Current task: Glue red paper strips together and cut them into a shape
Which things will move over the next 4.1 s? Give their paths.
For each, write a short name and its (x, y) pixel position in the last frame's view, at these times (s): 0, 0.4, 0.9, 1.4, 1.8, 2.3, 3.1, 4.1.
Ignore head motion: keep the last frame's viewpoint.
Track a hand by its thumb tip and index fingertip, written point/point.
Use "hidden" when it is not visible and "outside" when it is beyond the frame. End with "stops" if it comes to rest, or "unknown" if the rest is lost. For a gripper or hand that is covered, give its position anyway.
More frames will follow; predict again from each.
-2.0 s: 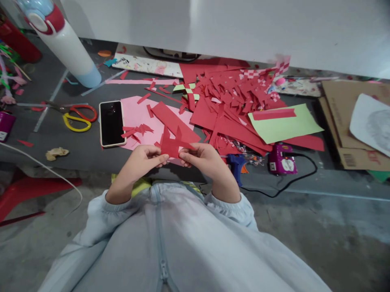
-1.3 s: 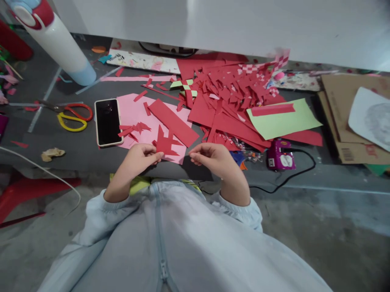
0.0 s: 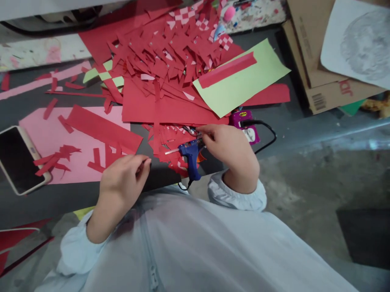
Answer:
large red paper sheet: (171, 109) (170, 98) (171, 104) stops
left hand: (145, 161)/(145, 166) (151, 162)/(150, 169) (152, 163)/(149, 168) (152, 165)/(150, 169) (153, 165)/(150, 170) (171, 158)/(171, 160) (199, 128)/(193, 130) (193, 128)/(199, 118)
right hand: (206, 133)/(196, 132) (210, 119)/(198, 113) (207, 121)/(200, 120) (203, 122)/(197, 123) (205, 124)/(200, 126) (204, 128)/(202, 130) (211, 129)/(209, 129) (214, 128)/(207, 129)

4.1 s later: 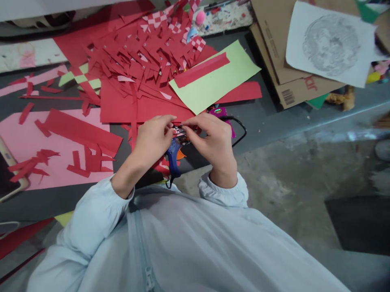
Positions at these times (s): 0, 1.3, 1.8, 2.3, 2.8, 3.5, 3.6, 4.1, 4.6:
small googly eye: hidden (166, 151) (163, 152) (161, 152) (157, 150) (159, 152) (159, 152) (161, 154) (162, 149)
left hand: (169, 128)/(176, 118) (167, 151)/(166, 151) (163, 152)/(163, 155) (161, 153)/(163, 158) (159, 152)/(162, 155) (163, 155)/(163, 156) (163, 155)/(163, 157) (164, 155)/(165, 157) (163, 150)/(164, 152)
right hand: (185, 127)/(180, 129) (168, 156)/(163, 154) (165, 157)/(162, 158) (164, 154)/(162, 159) (159, 164)/(154, 155) (163, 159)/(161, 156) (162, 159)/(161, 155) (165, 156)/(165, 155) (164, 148)/(163, 147)

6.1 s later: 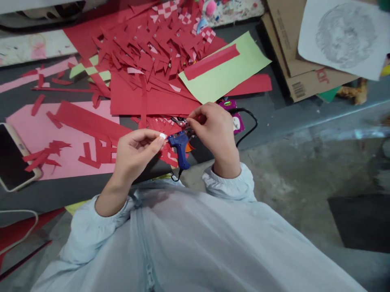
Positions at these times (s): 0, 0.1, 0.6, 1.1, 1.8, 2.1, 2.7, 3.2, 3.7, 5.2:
blue hot glue gun: (180, 144) (180, 144) (180, 144) (180, 144) (182, 142) (183, 144) (178, 159) (150, 155) (140, 146) (128, 166)
small googly eye: (163, 136) (162, 137) (160, 154) (157, 159) (140, 181) (124, 188) (112, 173) (106, 164) (105, 166) (98, 174)
left hand: (164, 137)/(163, 138) (164, 139)/(162, 139) (161, 158)/(159, 157) (159, 164)/(157, 163) (141, 187)/(140, 182) (124, 192)/(124, 189) (89, 184)/(91, 183) (104, 168)/(102, 166) (103, 169)/(104, 166) (95, 176)/(98, 175)
right hand: (190, 118)/(190, 122) (190, 117)/(191, 121) (189, 119)/(185, 120) (187, 117)/(191, 124) (175, 153)/(189, 151) (180, 154)/(190, 151) (176, 171)/(169, 167) (149, 167)/(152, 177) (137, 162)/(137, 165) (127, 179)/(136, 185)

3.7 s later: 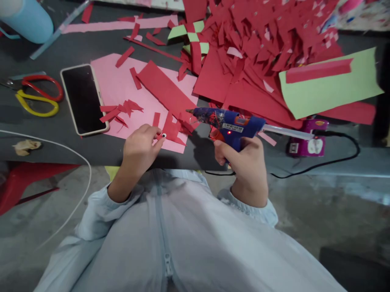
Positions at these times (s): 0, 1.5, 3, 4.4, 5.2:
blue hot glue gun: (233, 127) (197, 143) (196, 142) (217, 137) (217, 136)
small googly eye: (164, 135) (157, 141) (157, 141) (165, 134) (165, 134)
left hand: (161, 138)/(161, 135) (154, 142)/(155, 142) (154, 142)/(155, 142) (165, 134)/(164, 134) (165, 138)/(163, 137)
right hand: (214, 143)/(214, 145) (190, 156)/(199, 165) (190, 156)/(197, 163) (203, 151)/(204, 159) (204, 151)/(203, 156)

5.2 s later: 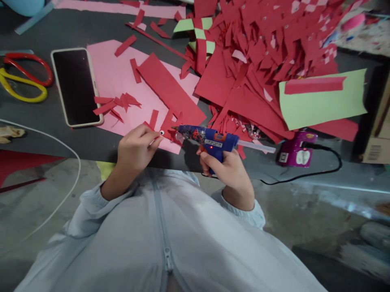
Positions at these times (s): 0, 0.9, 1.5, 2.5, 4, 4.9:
blue hot glue gun: (213, 140) (215, 140) (216, 140) (278, 152) (238, 145) (238, 145)
left hand: (161, 137)/(159, 136) (158, 141)/(161, 136) (150, 142)/(155, 141) (158, 138)/(160, 131) (168, 132)/(164, 117) (166, 134)/(160, 117)
right hand: (199, 153)/(198, 158) (200, 152)/(194, 151) (201, 153)/(194, 152) (251, 157)/(252, 152) (205, 147)/(203, 143) (173, 121)/(173, 119)

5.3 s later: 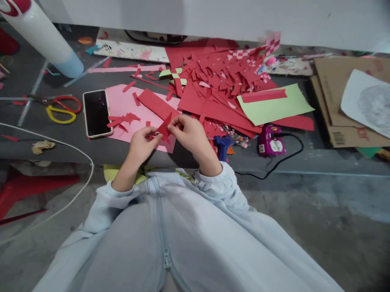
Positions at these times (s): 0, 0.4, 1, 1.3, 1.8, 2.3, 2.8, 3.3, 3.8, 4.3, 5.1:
red paper cutout shape: (165, 130) (162, 131) (152, 158) (151, 174) (158, 188) (156, 191) (151, 194) (146, 185) (152, 185) (156, 178) (155, 175)
small googly eye: (157, 134) (153, 138) (147, 155) hidden hidden hidden hidden hidden hidden hidden hidden
left hand: (162, 135)/(160, 134) (163, 141)/(158, 138) (154, 158)/(155, 158) (155, 176)/(154, 171) (159, 192)/(159, 183) (155, 198)/(154, 188) (148, 201)/(149, 188) (142, 192)/(143, 182) (149, 192)/(150, 182) (153, 187)/(156, 184) (151, 192)/(154, 181)
right hand: (170, 127)/(169, 128) (160, 137)/(157, 134) (150, 151)/(149, 155) (151, 165)/(149, 167) (160, 176)/(158, 180) (156, 182)/(162, 182) (188, 164)/(186, 164) (199, 149)/(200, 153) (177, 166)/(172, 161) (166, 183)/(150, 174) (155, 183)/(164, 173)

